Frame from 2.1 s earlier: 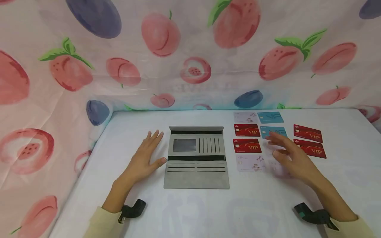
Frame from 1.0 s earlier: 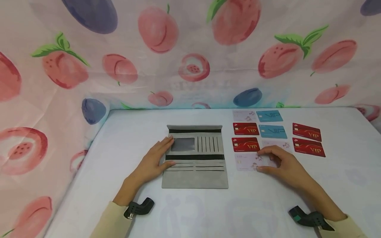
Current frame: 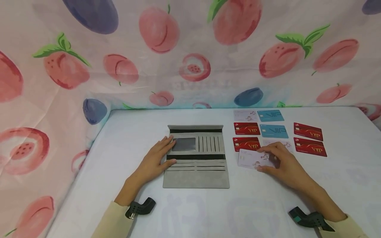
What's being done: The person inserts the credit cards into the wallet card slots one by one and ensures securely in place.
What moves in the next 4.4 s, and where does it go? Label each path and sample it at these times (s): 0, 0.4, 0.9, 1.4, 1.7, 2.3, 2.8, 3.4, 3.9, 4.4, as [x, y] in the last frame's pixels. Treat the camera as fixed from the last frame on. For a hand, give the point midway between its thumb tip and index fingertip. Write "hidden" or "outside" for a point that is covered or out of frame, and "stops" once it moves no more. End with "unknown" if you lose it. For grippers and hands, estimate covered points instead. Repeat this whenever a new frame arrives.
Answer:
pale pink floral card: [254, 159] [253, 161] [246, 152] [229, 143] [220, 142] [213, 145] [213, 145] [212, 147] [210, 144] [206, 144]
right hand: [257, 160] [260, 158] [255, 148] [238, 140] [229, 139] [222, 141] [221, 143] [218, 145] [217, 139] [216, 140]

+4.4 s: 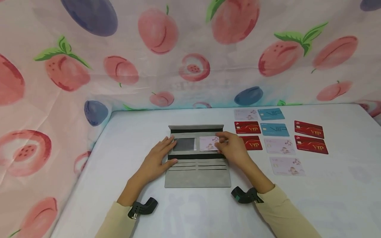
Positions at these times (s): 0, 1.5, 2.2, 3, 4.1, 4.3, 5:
pale pink floral card: [207, 143] [200, 144] [198, 143] [196, 143] [193, 143] stops
right hand: [217, 139] [211, 141] [209, 141] [208, 142] [204, 143] stops

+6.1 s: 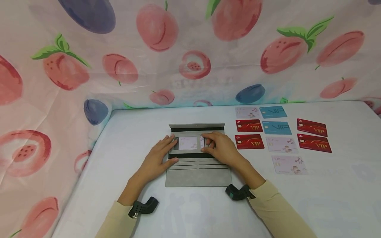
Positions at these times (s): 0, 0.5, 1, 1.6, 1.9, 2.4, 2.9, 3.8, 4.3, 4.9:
right hand: [203, 143] [202, 143] [202, 142] [205, 140] [218, 140] [249, 134] [274, 142] [295, 157] [298, 160] [296, 164]

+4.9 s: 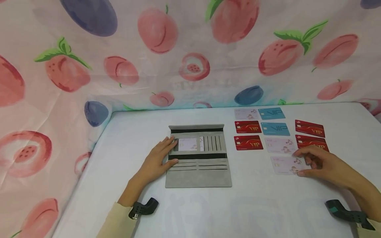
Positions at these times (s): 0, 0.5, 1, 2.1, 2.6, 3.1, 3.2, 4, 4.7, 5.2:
pale pink floral card: [288, 165] [288, 166] [288, 165] [288, 157] [268, 143] [249, 140] [246, 139] [226, 136] [219, 138] [218, 140]
right hand: [295, 165] [294, 165] [293, 164] [296, 153] [278, 141] [259, 136] [255, 135] [235, 133] [229, 136] [227, 140]

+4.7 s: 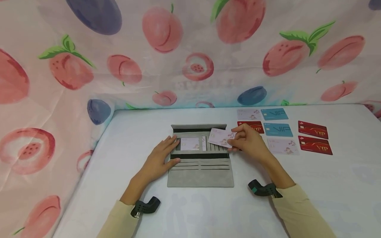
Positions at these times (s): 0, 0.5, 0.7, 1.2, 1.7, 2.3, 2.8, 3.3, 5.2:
pale pink floral card: [222, 138] [221, 140] [221, 141] [221, 141] [218, 143] [218, 145] [217, 145] [214, 143] [205, 143]
right hand: [231, 136] [229, 140] [230, 140] [229, 141] [225, 143] [224, 143] [224, 141] [223, 139] [215, 143]

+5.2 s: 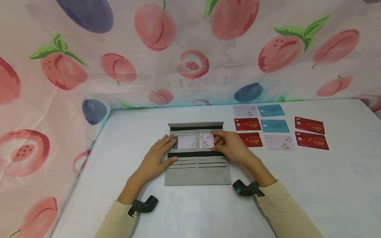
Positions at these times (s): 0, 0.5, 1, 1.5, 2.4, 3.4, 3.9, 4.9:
right hand: [212, 141] [210, 140] [208, 141] [206, 141] [205, 141] [205, 141] [205, 141] [211, 138]

